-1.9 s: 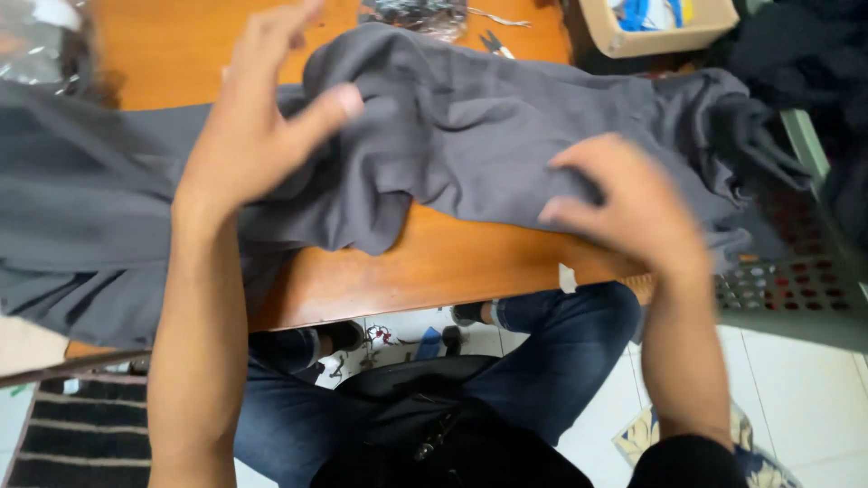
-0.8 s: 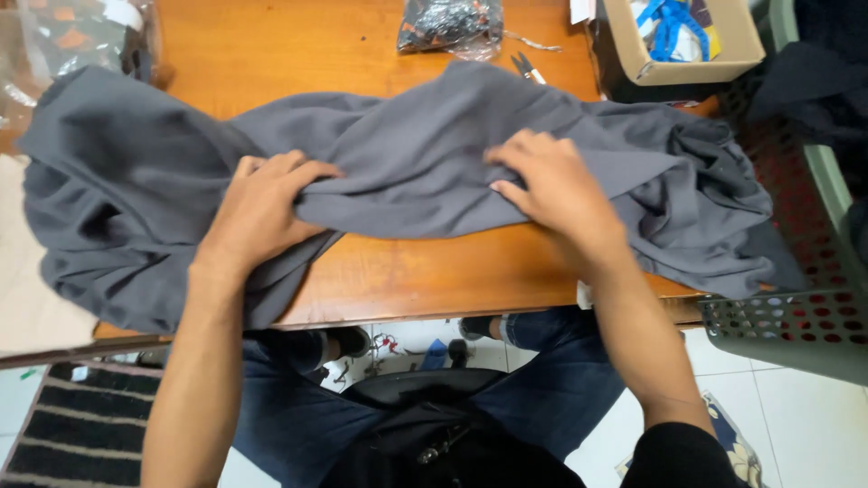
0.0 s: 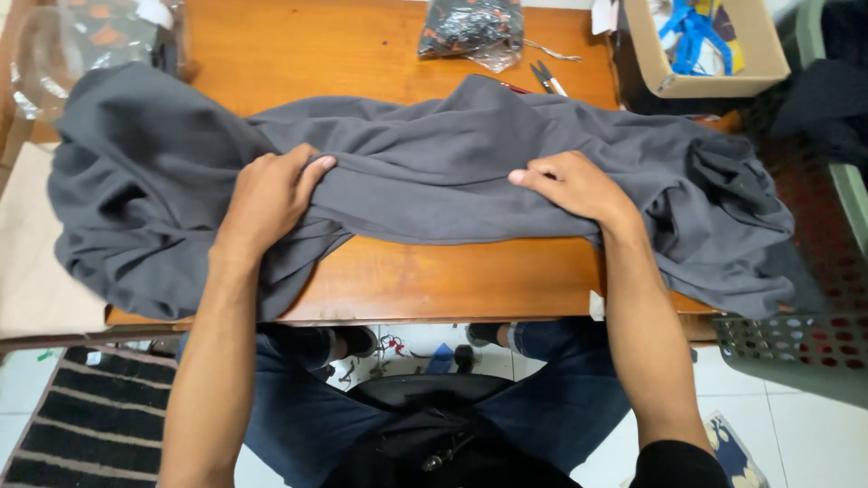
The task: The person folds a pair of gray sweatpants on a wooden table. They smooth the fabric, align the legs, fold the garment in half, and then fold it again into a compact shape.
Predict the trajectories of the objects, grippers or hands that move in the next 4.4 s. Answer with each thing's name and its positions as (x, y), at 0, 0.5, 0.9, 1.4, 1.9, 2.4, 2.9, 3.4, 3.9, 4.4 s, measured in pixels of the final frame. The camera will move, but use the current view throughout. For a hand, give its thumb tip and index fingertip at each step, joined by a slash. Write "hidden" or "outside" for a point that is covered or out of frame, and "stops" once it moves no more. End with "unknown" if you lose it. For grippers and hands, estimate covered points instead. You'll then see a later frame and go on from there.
gray sweatpants: (400, 174) (390, 172) (388, 173) (409, 180) (408, 177) (424, 170) (401, 170) (388, 169) (400, 158) (385, 166)
left hand: (327, 164)/(320, 168) (329, 177)/(333, 152) (368, 183)/(350, 165) (438, 136)/(439, 110) (451, 127)/(448, 118) (424, 137)/(419, 160) (269, 260)/(280, 262) (145, 169)/(107, 165) (123, 273)/(150, 288) (161, 228)/(123, 202)
right hand: (515, 181)/(549, 195) (516, 186)/(521, 173) (460, 139)/(466, 117) (454, 131)/(451, 113) (455, 127)/(453, 120) (460, 122)/(459, 118) (450, 124)/(452, 108) (361, 250)/(357, 228) (374, 230)/(373, 220) (430, 157)/(427, 152)

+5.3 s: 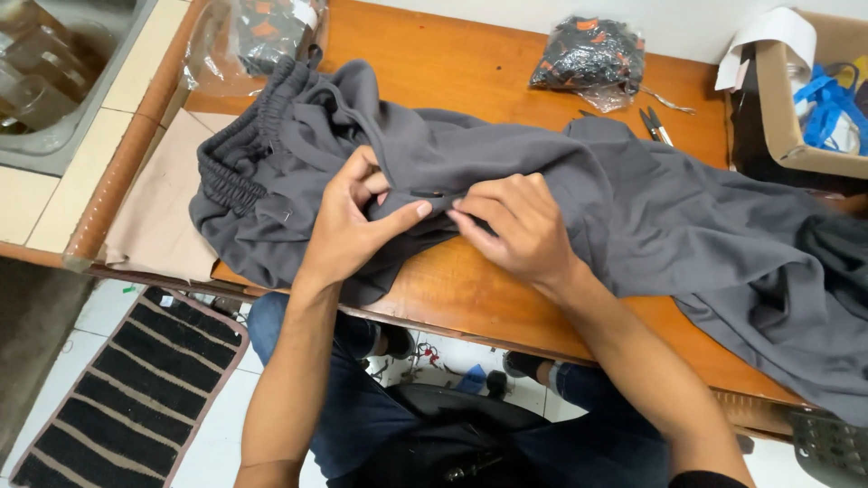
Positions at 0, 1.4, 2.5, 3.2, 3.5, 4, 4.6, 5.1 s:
left hand: (431, 210)/(406, 172) (442, 216)/(450, 212) (453, 219)/(454, 189) (448, 213)/(441, 177) (414, 222)/(405, 178) (419, 208)/(416, 218) (441, 222)/(423, 227) (456, 213)/(444, 228)
right hand: (458, 210)/(458, 206) (473, 217)/(466, 224) (468, 214)/(477, 206) (467, 217)/(477, 223) (467, 215)/(479, 220) (465, 216)/(475, 221) (455, 240)/(456, 243) (460, 211)/(466, 197)

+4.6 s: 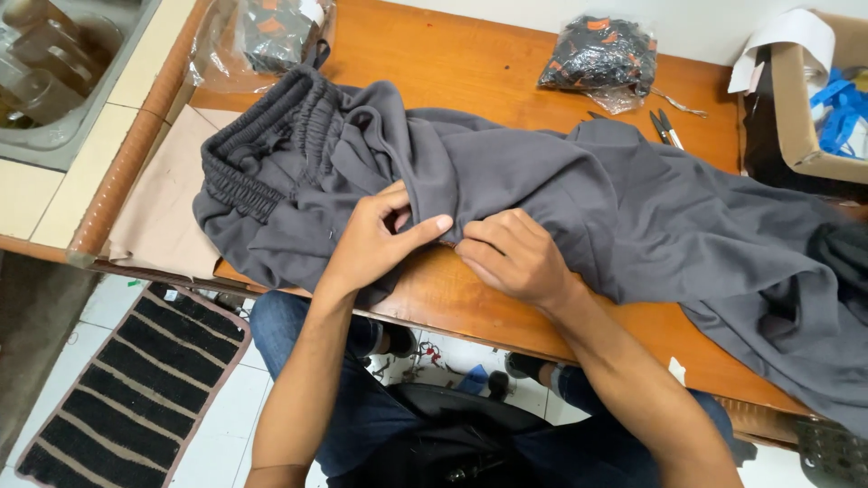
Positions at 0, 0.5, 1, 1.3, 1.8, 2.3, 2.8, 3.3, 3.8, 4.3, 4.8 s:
gray sweatpants: (556, 192) (562, 192) (554, 188) (505, 183) (489, 204) (498, 206) (505, 199) (497, 200) (500, 200) (502, 202) (507, 199)
left hand: (444, 225)/(426, 229) (460, 216)/(448, 231) (456, 228)/(443, 238) (338, 255)/(332, 238) (349, 285)/(337, 294) (304, 295)/(301, 308) (283, 234)/(270, 219) (302, 196)/(291, 167) (345, 190)/(339, 174) (350, 204)/(345, 191) (329, 279)/(319, 187)
right hand: (459, 244)/(459, 246) (465, 214)/(471, 200) (492, 199)/(486, 202) (484, 210)/(483, 227) (388, 260)/(401, 272) (339, 275)/(334, 258) (331, 258)/(329, 258) (358, 242)/(358, 246) (375, 186)/(378, 170) (382, 163)/(377, 168) (360, 292)/(356, 249)

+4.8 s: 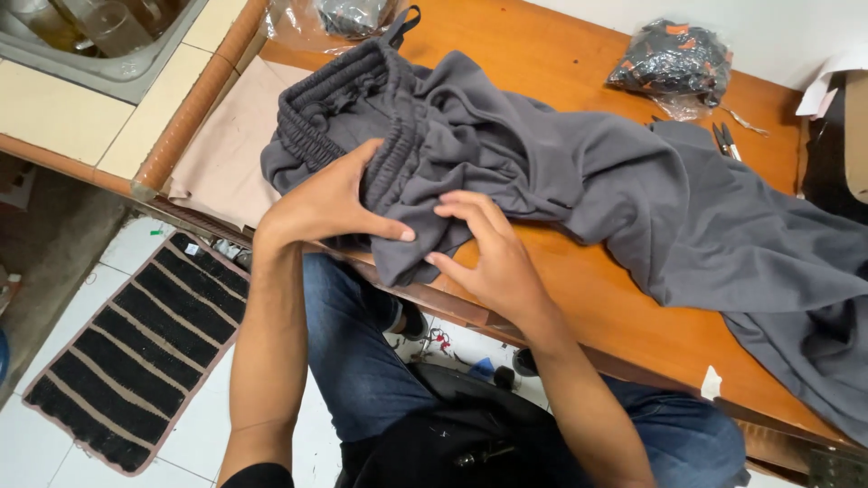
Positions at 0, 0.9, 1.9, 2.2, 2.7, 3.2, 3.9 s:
left hand: (415, 236)/(410, 146) (385, 178)/(401, 124) (378, 174)/(390, 138) (403, 176)/(404, 168) (398, 192)/(398, 148) (412, 180)/(412, 153) (433, 151)/(435, 151)
right hand: (434, 255)/(439, 212) (484, 205)/(485, 180) (469, 275)/(455, 263) (457, 198)/(458, 180) (439, 203)/(444, 180) (477, 199)/(472, 240) (430, 215)/(430, 205)

